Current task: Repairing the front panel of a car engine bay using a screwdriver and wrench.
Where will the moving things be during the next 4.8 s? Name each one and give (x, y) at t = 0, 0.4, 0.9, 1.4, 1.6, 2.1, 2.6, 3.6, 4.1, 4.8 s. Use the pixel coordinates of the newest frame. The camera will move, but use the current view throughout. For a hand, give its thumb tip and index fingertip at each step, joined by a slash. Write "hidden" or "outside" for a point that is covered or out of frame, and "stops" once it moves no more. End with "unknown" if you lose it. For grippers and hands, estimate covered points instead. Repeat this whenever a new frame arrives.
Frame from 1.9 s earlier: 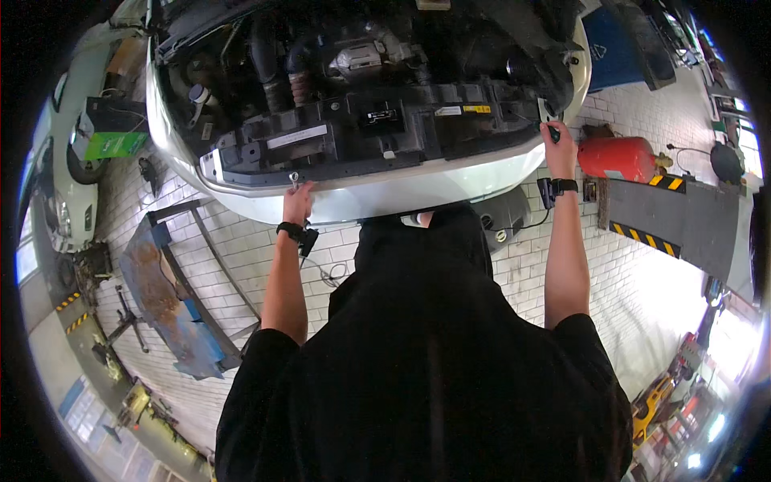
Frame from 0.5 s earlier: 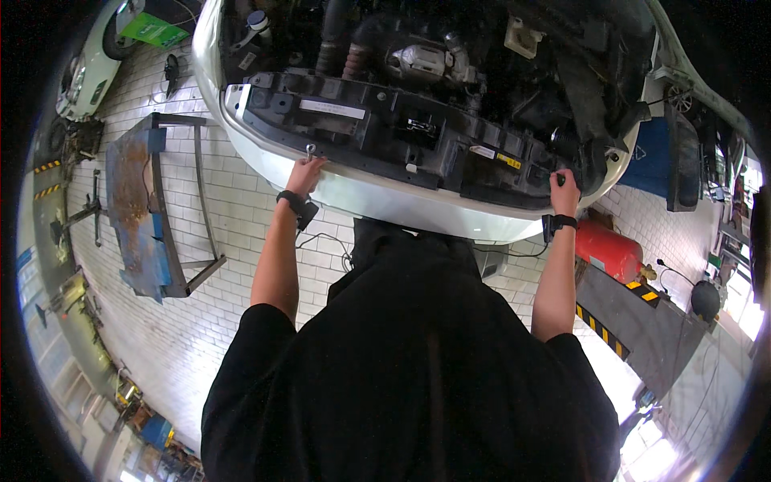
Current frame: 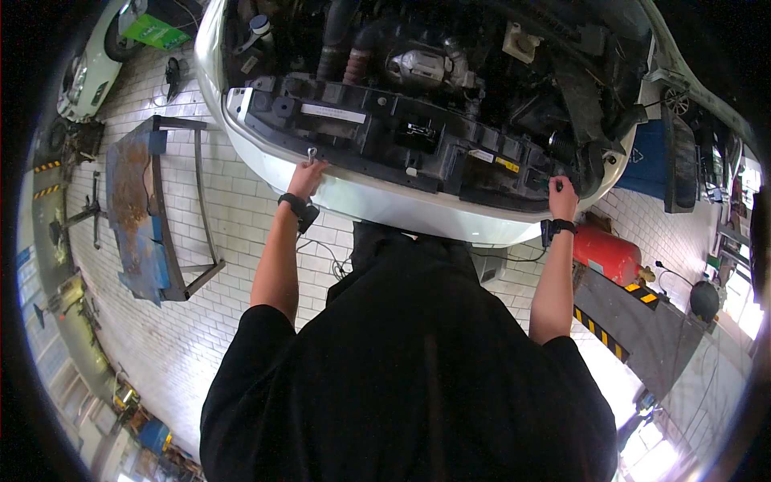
green and black screwdriver: (558, 183) (557, 183) (557, 181) (559, 180) (554, 176) (554, 177) (557, 184) (486, 138) (469, 189) (483, 152)
right hand: (552, 175)/(556, 179) (551, 177)/(557, 176) (551, 177)/(558, 174) (551, 173)/(560, 171) (549, 173)/(555, 172) (550, 175)/(556, 174) (551, 181)/(561, 177) (476, 132)/(495, 135) (459, 201)/(472, 180) (477, 152)/(492, 151)

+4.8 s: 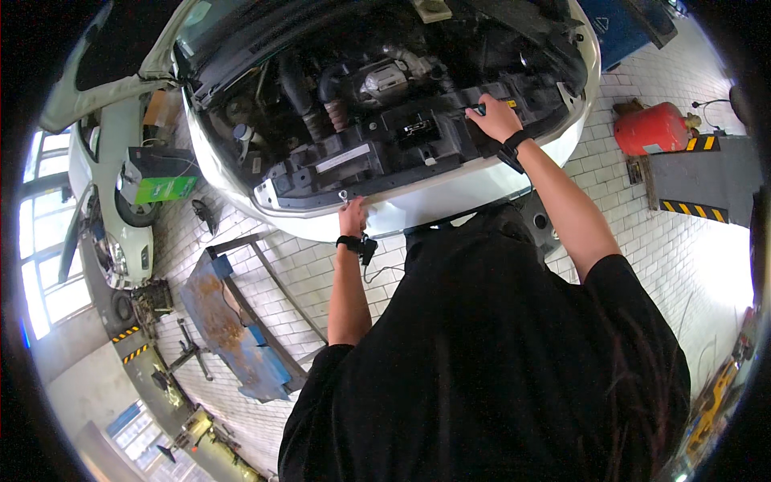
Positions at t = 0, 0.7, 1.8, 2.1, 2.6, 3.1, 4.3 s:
silver ratchet wrench: (346, 200) (346, 200) (344, 215) (351, 275) (377, 307) (370, 309) (372, 303)
green and black screwdriver: (476, 108) (465, 114) (559, 83) (554, 83) (549, 82) (546, 81) (538, 84)
left hand: (360, 196)/(358, 206) (361, 197)/(358, 209) (355, 209)/(353, 225) (363, 270)/(363, 284) (387, 300)/(388, 313) (380, 302)/(381, 314) (384, 296)/(383, 309)
right hand: (470, 112)/(483, 103) (461, 124)/(467, 103) (549, 81)/(555, 81) (546, 82)/(552, 79) (544, 82)/(548, 77) (541, 81)/(545, 77) (539, 92)/(540, 73)

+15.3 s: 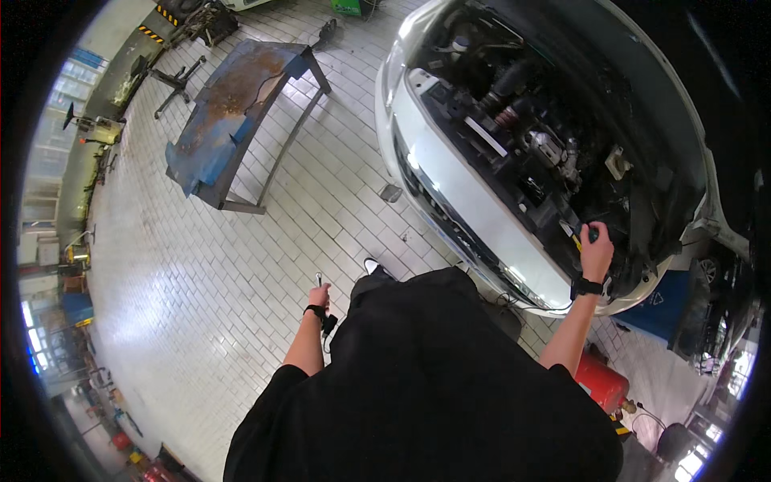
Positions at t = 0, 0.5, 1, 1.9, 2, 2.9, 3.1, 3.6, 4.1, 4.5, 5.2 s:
silver ratchet wrench: (319, 282) (290, 291) (270, 286) (260, 143) (269, 132) (299, 83) (297, 85) (308, 76) (312, 75) (317, 75) (322, 77)
green and black screwdriver: (592, 233) (469, 186) (440, 108) (476, 112) stops
left hand: (328, 284)/(323, 295) (298, 291)/(297, 300) (277, 282)/(276, 291) (268, 146)/(260, 151) (275, 135)/(267, 139) (303, 88)/(295, 90) (302, 90)/(295, 92) (311, 82)/(302, 83) (317, 81)/(307, 81) (320, 81)/(311, 82) (325, 84)/(315, 84)
right hand: (588, 225)/(595, 226) (472, 179)/(483, 175) (434, 103)/(446, 103) (471, 105)/(480, 113) (471, 107)/(478, 118) (472, 105)/(486, 114) (470, 111)/(482, 121) (471, 109)/(483, 118) (469, 111)/(480, 118) stops

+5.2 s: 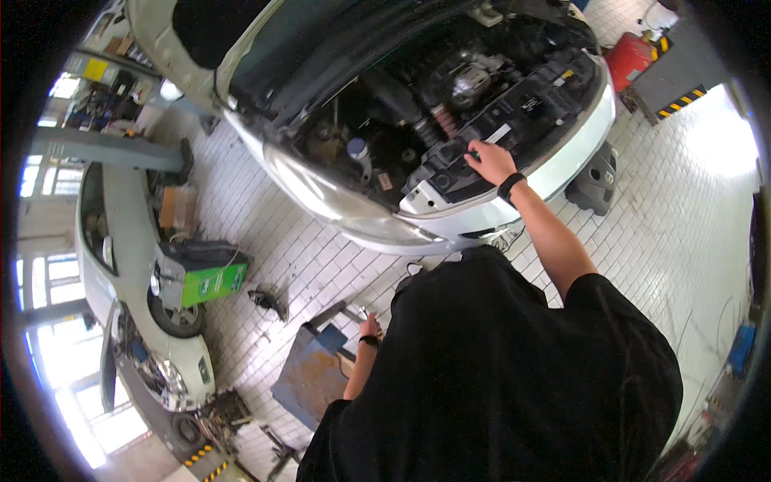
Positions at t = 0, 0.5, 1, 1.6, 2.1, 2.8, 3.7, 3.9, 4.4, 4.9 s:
silver ratchet wrench: (365, 313) (373, 292) (381, 263) (438, 264) (477, 261) (572, 230) (508, 399) (497, 413) (405, 398) (354, 387)
green and black screwdriver: (472, 153) (565, 243) (534, 357) (550, 368) (552, 362) (571, 322) (597, 242) (576, 278) (522, 277) (443, 205)
left hand: (374, 310)/(373, 320) (378, 300)/(380, 297) (385, 269)/(381, 274) (443, 271)/(429, 277) (484, 269)/(468, 273) (576, 239)/(563, 240) (517, 396)/(514, 396) (505, 408)/(509, 410) (410, 394)/(418, 402) (357, 382)/(365, 391)
right hand: (469, 156)/(475, 150) (579, 239)/(573, 244) (543, 359)/(533, 359) (558, 369)/(548, 368) (558, 368)/(548, 365) (620, 340)/(612, 339) (602, 238)/(599, 238) (588, 272)/(585, 272) (522, 284)/(520, 274) (481, 197)/(469, 200)

